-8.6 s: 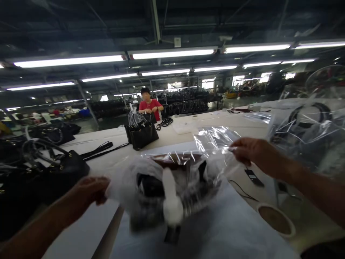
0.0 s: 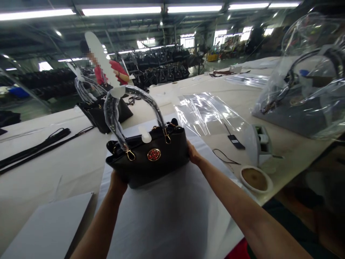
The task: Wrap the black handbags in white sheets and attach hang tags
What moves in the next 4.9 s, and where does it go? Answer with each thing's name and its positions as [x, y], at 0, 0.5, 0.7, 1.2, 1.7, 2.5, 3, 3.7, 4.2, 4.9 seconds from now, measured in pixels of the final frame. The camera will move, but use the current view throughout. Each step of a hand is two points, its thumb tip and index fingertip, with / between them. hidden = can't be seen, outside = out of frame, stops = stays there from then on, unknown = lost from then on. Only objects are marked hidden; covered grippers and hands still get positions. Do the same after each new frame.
black handbag with gold emblem: [152, 157] [145, 157] [146, 157] [150, 158] [158, 152] [152, 153] [152, 153] [152, 153] [145, 154] [130, 169]
white wrapping sheet: [164, 205] [164, 205] [164, 205] [164, 205] [164, 205] [164, 213] [164, 221] [141, 176] [137, 171] [134, 172]
left hand: [123, 161]/[126, 155] [125, 183]/[125, 180] [129, 184]/[126, 182] [128, 186]/[127, 182] [129, 188]/[128, 183] outside [178, 226]/[175, 244] [143, 141]/[137, 132] [136, 92]/[125, 95] [122, 113]/[106, 101]

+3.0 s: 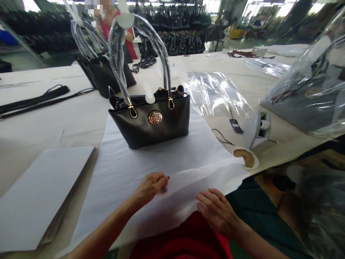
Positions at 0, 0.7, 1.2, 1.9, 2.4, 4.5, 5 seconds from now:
black handbag with gold emblem: [154, 121] [154, 121] [147, 116] [134, 116] [146, 111] [150, 133] [140, 140]
white wrapping sheet: [159, 173] [145, 123] [141, 121] [138, 122] [147, 117] [174, 117] [155, 139]
left hand: [170, 177]/[166, 189] [151, 86]/[145, 75] [148, 26]/[134, 30] [131, 50]/[114, 30] [165, 117]/[152, 93] [154, 126]/[157, 126] [154, 139]/[148, 120]
right hand: [205, 207]/[197, 207] [156, 105]/[160, 106] [155, 98]/[160, 104] [153, 78]/[157, 48] [143, 67]/[154, 67] [160, 84]/[162, 89] [108, 102]/[126, 106]

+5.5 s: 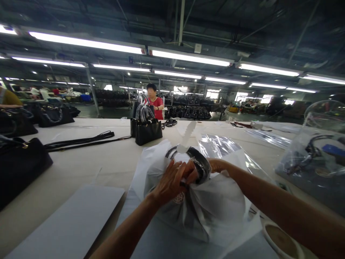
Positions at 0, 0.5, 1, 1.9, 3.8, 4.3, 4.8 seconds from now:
black handbag with gold emblem: [184, 196] [183, 192] [182, 191] [181, 178] [178, 180] stops
white wrapping sheet: [194, 200] [196, 196] [191, 191] [194, 176] [168, 178] [170, 177] [180, 177]
left hand: [188, 186]/[185, 166] [185, 187]/[187, 182] [184, 182]/[187, 182] [183, 175]/[189, 171] [181, 186]/[183, 177] [181, 179]/[182, 168] [182, 178]/[180, 164]
right hand: [182, 166]/[182, 168] [235, 160]/[227, 161] [170, 239]/[178, 242] [303, 211]/[303, 215] unknown

